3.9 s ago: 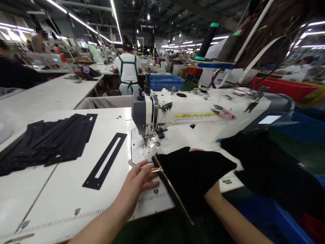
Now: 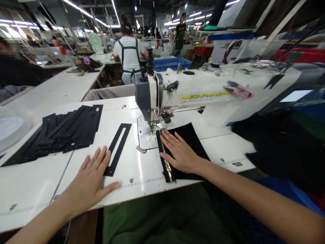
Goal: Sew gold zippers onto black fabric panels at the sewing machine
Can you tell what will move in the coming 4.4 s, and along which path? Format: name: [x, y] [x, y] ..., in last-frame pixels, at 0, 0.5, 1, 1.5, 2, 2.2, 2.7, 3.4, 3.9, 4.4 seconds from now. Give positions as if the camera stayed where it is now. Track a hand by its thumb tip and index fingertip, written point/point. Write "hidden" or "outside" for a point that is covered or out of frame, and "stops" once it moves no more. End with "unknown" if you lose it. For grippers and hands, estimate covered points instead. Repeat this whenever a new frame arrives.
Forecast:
black fabric panel with gold zipper: [184, 150] [179, 153] [177, 155] [180, 159] [181, 157] [181, 156] [177, 155] [181, 156] [178, 145] [176, 140]
black slotted facing strip: [117, 149] [122, 163] [133, 178] [162, 173] [159, 166] [158, 166] [155, 164] [159, 164] [159, 157] [159, 152]
left hand: [119, 185]/[112, 150] [115, 204]/[122, 158] [119, 187]/[134, 177] [149, 154]/[155, 149] [154, 150]/[157, 150] [153, 151]/[156, 149] [149, 152]/[156, 149] [152, 153]/[158, 147] [153, 140]/[157, 137] [154, 139]/[156, 136]
right hand: [161, 155]/[160, 137] [165, 148]/[160, 136] [161, 151]/[155, 139] [163, 156]/[156, 145] [164, 153]/[156, 139] [163, 153]/[155, 139] [164, 154]/[160, 137] [164, 155]/[154, 142] [163, 143]/[154, 133] [164, 143]/[153, 132]

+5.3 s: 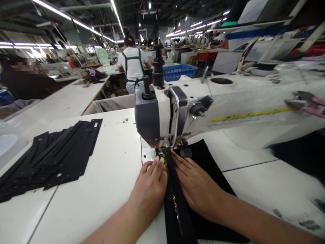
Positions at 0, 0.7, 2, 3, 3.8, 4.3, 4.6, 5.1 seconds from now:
black fabric panel with gold zipper: [201, 186] [197, 176] [199, 169] [195, 155] [194, 155] [197, 157] [197, 154] [193, 147]
black slotted facing strip: [174, 197] [171, 188] [170, 173] [167, 161] [169, 161] [167, 160] [167, 159] [166, 152]
left hand: [164, 175]/[168, 167] [158, 168]/[167, 161] [164, 174]/[169, 169] [154, 172]/[165, 166] [161, 171]/[168, 166] [162, 180]/[169, 177] [163, 175]/[168, 173] [162, 166]/[167, 163]
right hand: [177, 179]/[163, 162] [181, 201]/[169, 185] [185, 211]/[173, 200] [170, 171]/[169, 169] [172, 146]/[171, 151] [178, 188]/[167, 187] [175, 179]/[167, 180] [173, 168]/[164, 168]

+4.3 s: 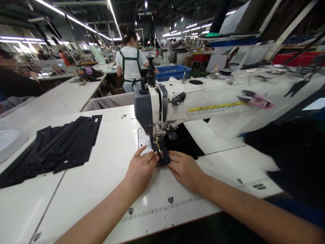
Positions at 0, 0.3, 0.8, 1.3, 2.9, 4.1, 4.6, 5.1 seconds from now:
black fabric panel with gold zipper: [183, 142] [183, 140] [180, 135] [180, 136] [178, 133] [179, 161] [187, 162] [186, 158]
black slotted facing strip: [159, 146] [160, 145] [159, 140] [158, 141] [156, 140] [178, 151] [180, 143] [177, 142]
left hand: [155, 160]/[161, 159] [156, 156]/[161, 156] [155, 150]/[159, 148] [154, 150]/[159, 150] [151, 146]/[154, 146] [159, 178]/[166, 183] [195, 180]/[202, 166] [156, 153]/[158, 150]
right hand: [167, 165]/[159, 166] [166, 159]/[160, 161] [164, 152]/[157, 152] [165, 154]/[157, 153] [165, 144]/[161, 139] unknown

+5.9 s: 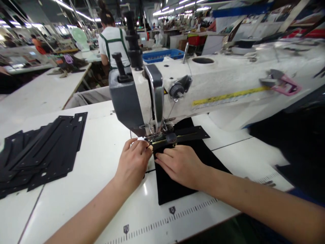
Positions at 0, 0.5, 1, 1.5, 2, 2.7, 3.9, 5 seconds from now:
black fabric panel with gold zipper: [185, 159] [184, 160] [182, 157] [183, 154] [180, 156] [173, 178] [177, 190] [190, 170]
black slotted facing strip: [177, 138] [178, 137] [179, 136] [177, 135] [176, 134] [172, 156] [187, 181] [158, 168]
left hand: [149, 152]/[153, 151] [150, 152]/[154, 150] [151, 149]/[153, 149] [147, 148]/[150, 149] [145, 148]/[150, 148] [143, 168]/[150, 165] [154, 156]/[155, 158] [148, 176]/[155, 174]
right hand: [158, 157]/[157, 156] [159, 149]/[155, 143] [160, 147]/[156, 143] [157, 146]/[154, 142] [157, 144]/[153, 143] [196, 172]/[181, 157] [184, 173]/[195, 191] [170, 144]/[172, 141]

